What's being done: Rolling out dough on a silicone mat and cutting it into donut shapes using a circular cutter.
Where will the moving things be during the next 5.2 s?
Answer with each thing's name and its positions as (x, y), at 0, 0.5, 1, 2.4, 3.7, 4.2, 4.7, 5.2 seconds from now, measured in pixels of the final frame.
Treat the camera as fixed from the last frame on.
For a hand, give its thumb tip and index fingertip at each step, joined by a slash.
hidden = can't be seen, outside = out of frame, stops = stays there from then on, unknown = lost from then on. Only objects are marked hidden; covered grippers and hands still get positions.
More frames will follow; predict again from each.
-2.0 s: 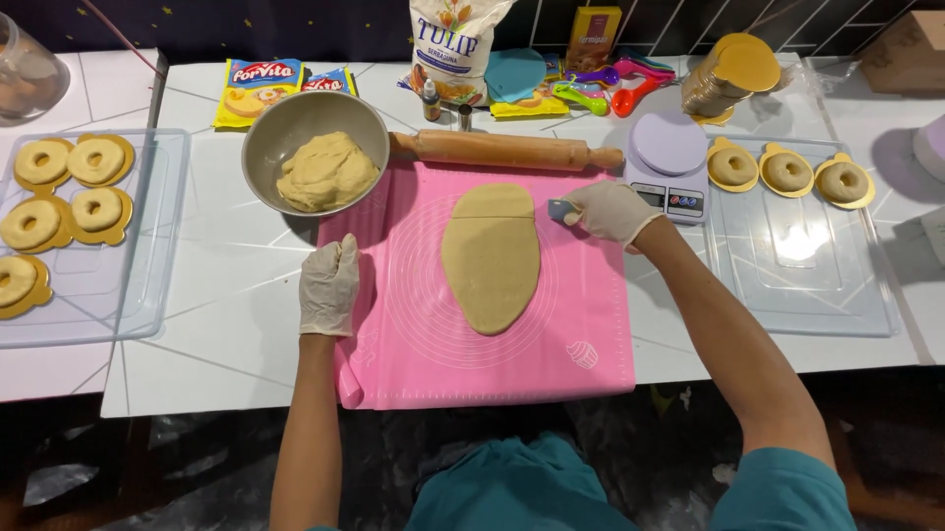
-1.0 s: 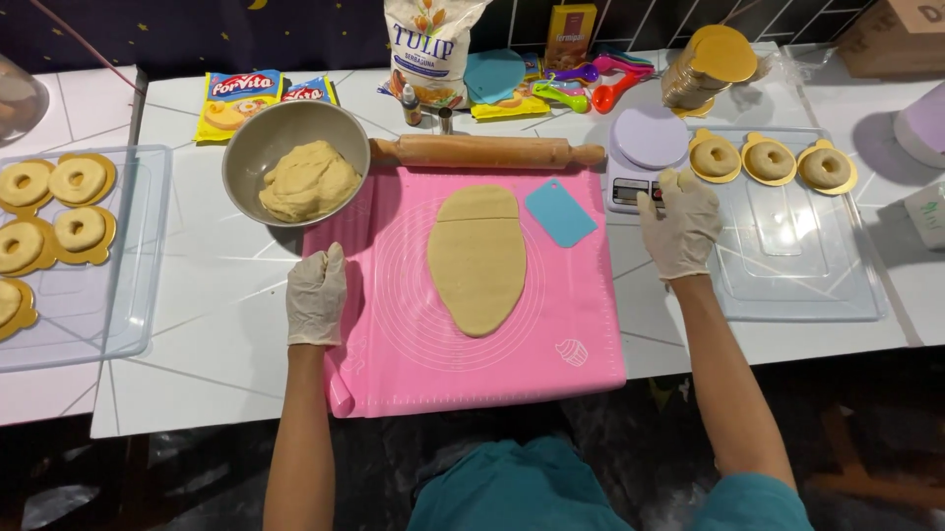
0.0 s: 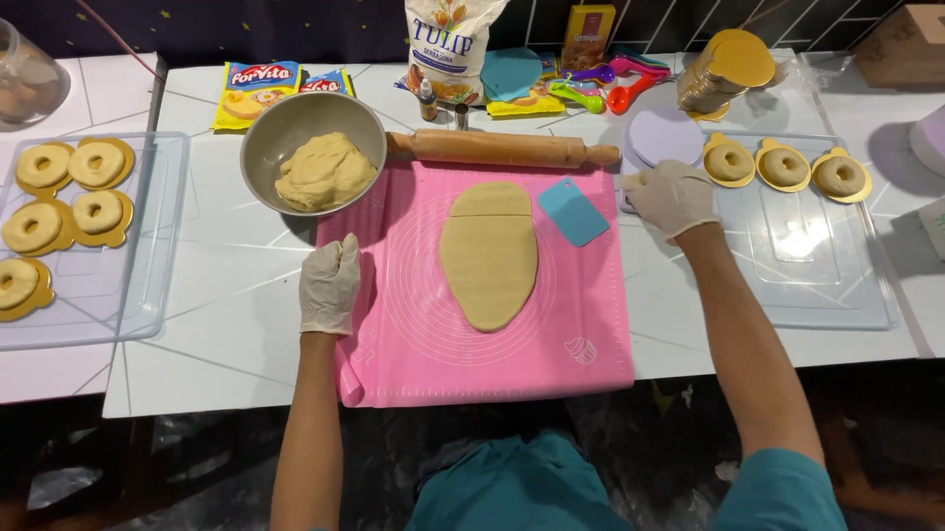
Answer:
small piece of dough: (492, 199) (479, 199) (477, 199) (474, 201) (609, 145) (670, 129) stops
right hand: (625, 188)/(641, 194) (495, 206)/(507, 179) (494, 199)/(500, 196) (467, 202)/(474, 191) (615, 124)/(625, 129) (669, 110)/(689, 101) (635, 141)/(621, 121) (440, 242)/(423, 206)

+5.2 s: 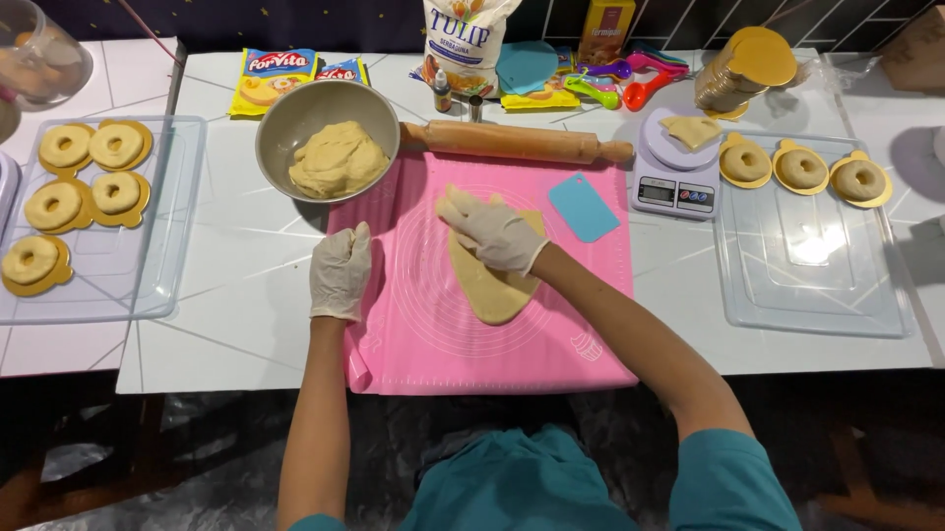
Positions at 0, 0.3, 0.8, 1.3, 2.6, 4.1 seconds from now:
large piece of rolled dough: (493, 274) (493, 271) (500, 272) (505, 270) (531, 243) (545, 207)
right hand: (450, 233)/(434, 197) (442, 204)/(445, 191) (515, 239)/(509, 235) (539, 238)/(521, 233) (536, 185)/(520, 167) (557, 186)/(560, 191)

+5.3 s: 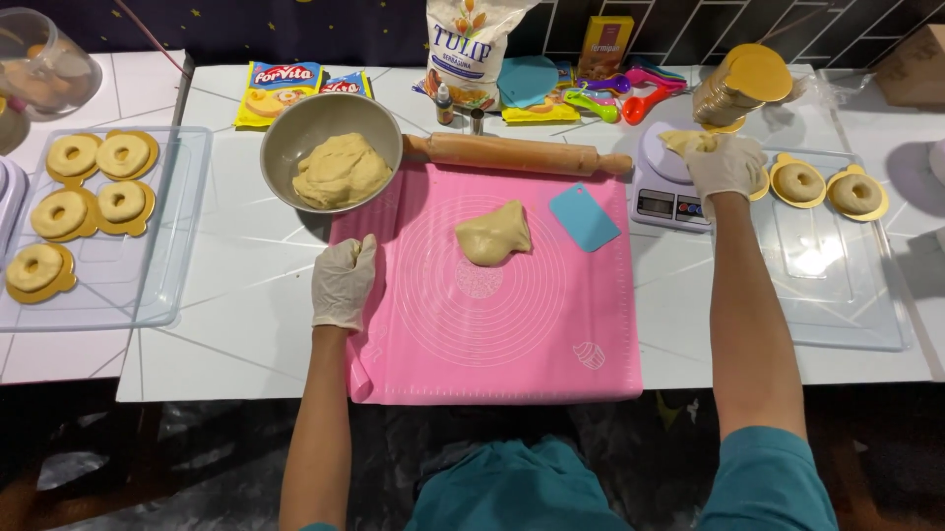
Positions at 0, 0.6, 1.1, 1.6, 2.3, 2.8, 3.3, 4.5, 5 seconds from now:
small piece of dough: (685, 142) (688, 139) (647, 131) (480, 207) (502, 214) (515, 218) (511, 183) (527, 206) (505, 188)
left hand: (371, 237)/(360, 268) (373, 238)/(361, 268) (389, 247)/(373, 264) (443, 174)/(480, 165) (513, 216)/(503, 169) (445, 180)/(432, 154) (430, 184)/(428, 154) (428, 185)/(436, 155) (441, 178)/(434, 159)
right hand: (691, 148)/(714, 145) (695, 143)/(715, 139) (660, 110)/(675, 106) (494, 206)/(498, 198) (541, 158)/(487, 152) (552, 179)/(522, 213) (531, 154)/(496, 158) (550, 170)/(508, 158) (531, 170)/(502, 157)

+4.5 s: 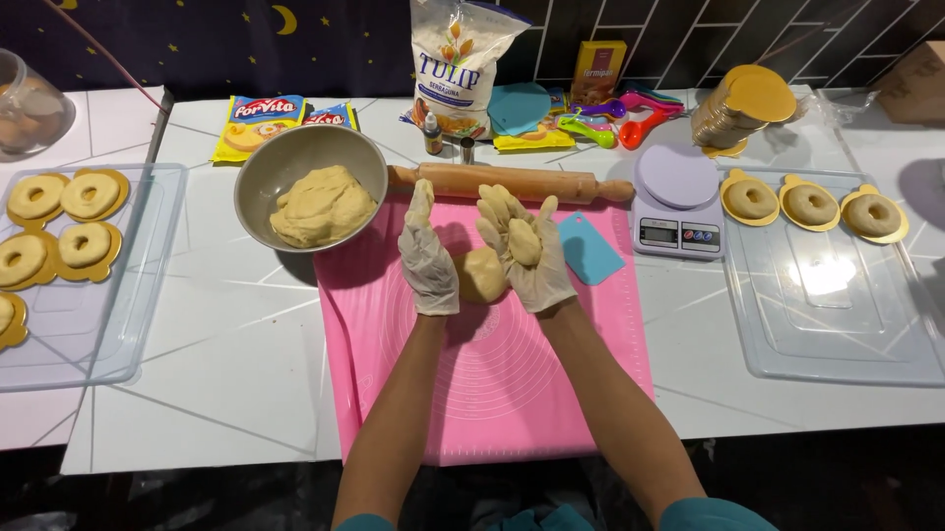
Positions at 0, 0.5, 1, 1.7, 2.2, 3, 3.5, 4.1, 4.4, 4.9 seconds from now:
small piece of dough: (524, 242) (499, 222) (530, 260) (539, 232) (507, 230) (534, 257) (526, 249) (535, 254) (514, 213) (531, 246)
left hand: (414, 220)/(422, 188) (429, 212)/(421, 192) (431, 212)/(424, 191) (424, 217)/(431, 189) stops
right hand: (548, 201)/(502, 189) (527, 202)/(495, 188) (557, 211)/(532, 233) (569, 196)/(531, 192) (532, 206)/(494, 198) (570, 201)/(522, 250) (555, 195)/(515, 192) (579, 204)/(550, 240) (536, 200)/(519, 188) (561, 206)/(530, 208)

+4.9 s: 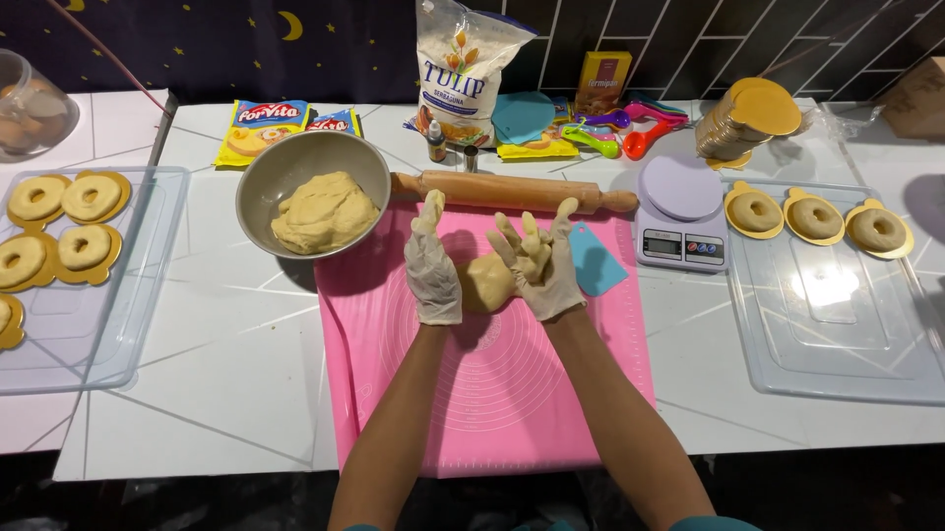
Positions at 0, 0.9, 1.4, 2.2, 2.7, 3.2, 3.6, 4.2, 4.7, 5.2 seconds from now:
small piece of dough: (533, 257) (537, 245) (539, 276) (531, 259) (531, 249) (532, 253) (535, 272) (527, 254) (534, 264) (526, 248)
right hand: (563, 217)/(532, 218) (557, 199)/(511, 199) (582, 221)/(512, 276) (558, 205)/(519, 212) (566, 208)/(519, 229) (561, 205)/(528, 204) (582, 218)/(527, 276) (555, 209)/(526, 203) (575, 217)/(519, 242) (552, 212)/(517, 200)

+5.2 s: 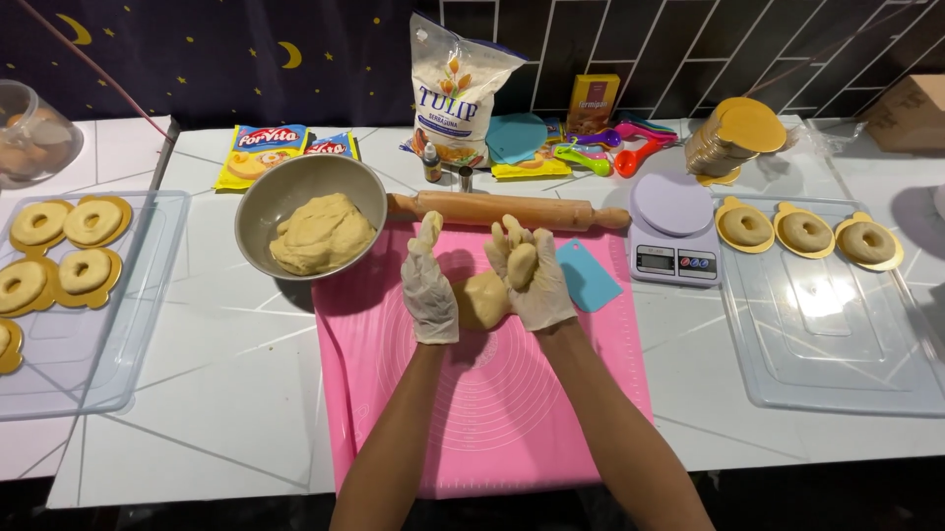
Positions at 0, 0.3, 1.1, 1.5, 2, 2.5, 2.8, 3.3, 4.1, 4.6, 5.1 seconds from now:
small piece of dough: (521, 265) (527, 274) (520, 269) (527, 273) (542, 271) (529, 282) (523, 255) (534, 283) (521, 274) (525, 283) (510, 260)
right hand: (546, 230)/(512, 219) (551, 231)/(513, 235) (538, 234)/(499, 230) (560, 230)/(533, 262) (565, 234)/(528, 247) (559, 232)/(515, 242) (534, 241)/(520, 229) (557, 228)/(541, 265) (544, 228)/(528, 254) (540, 234)/(513, 250) (526, 239)/(504, 234)

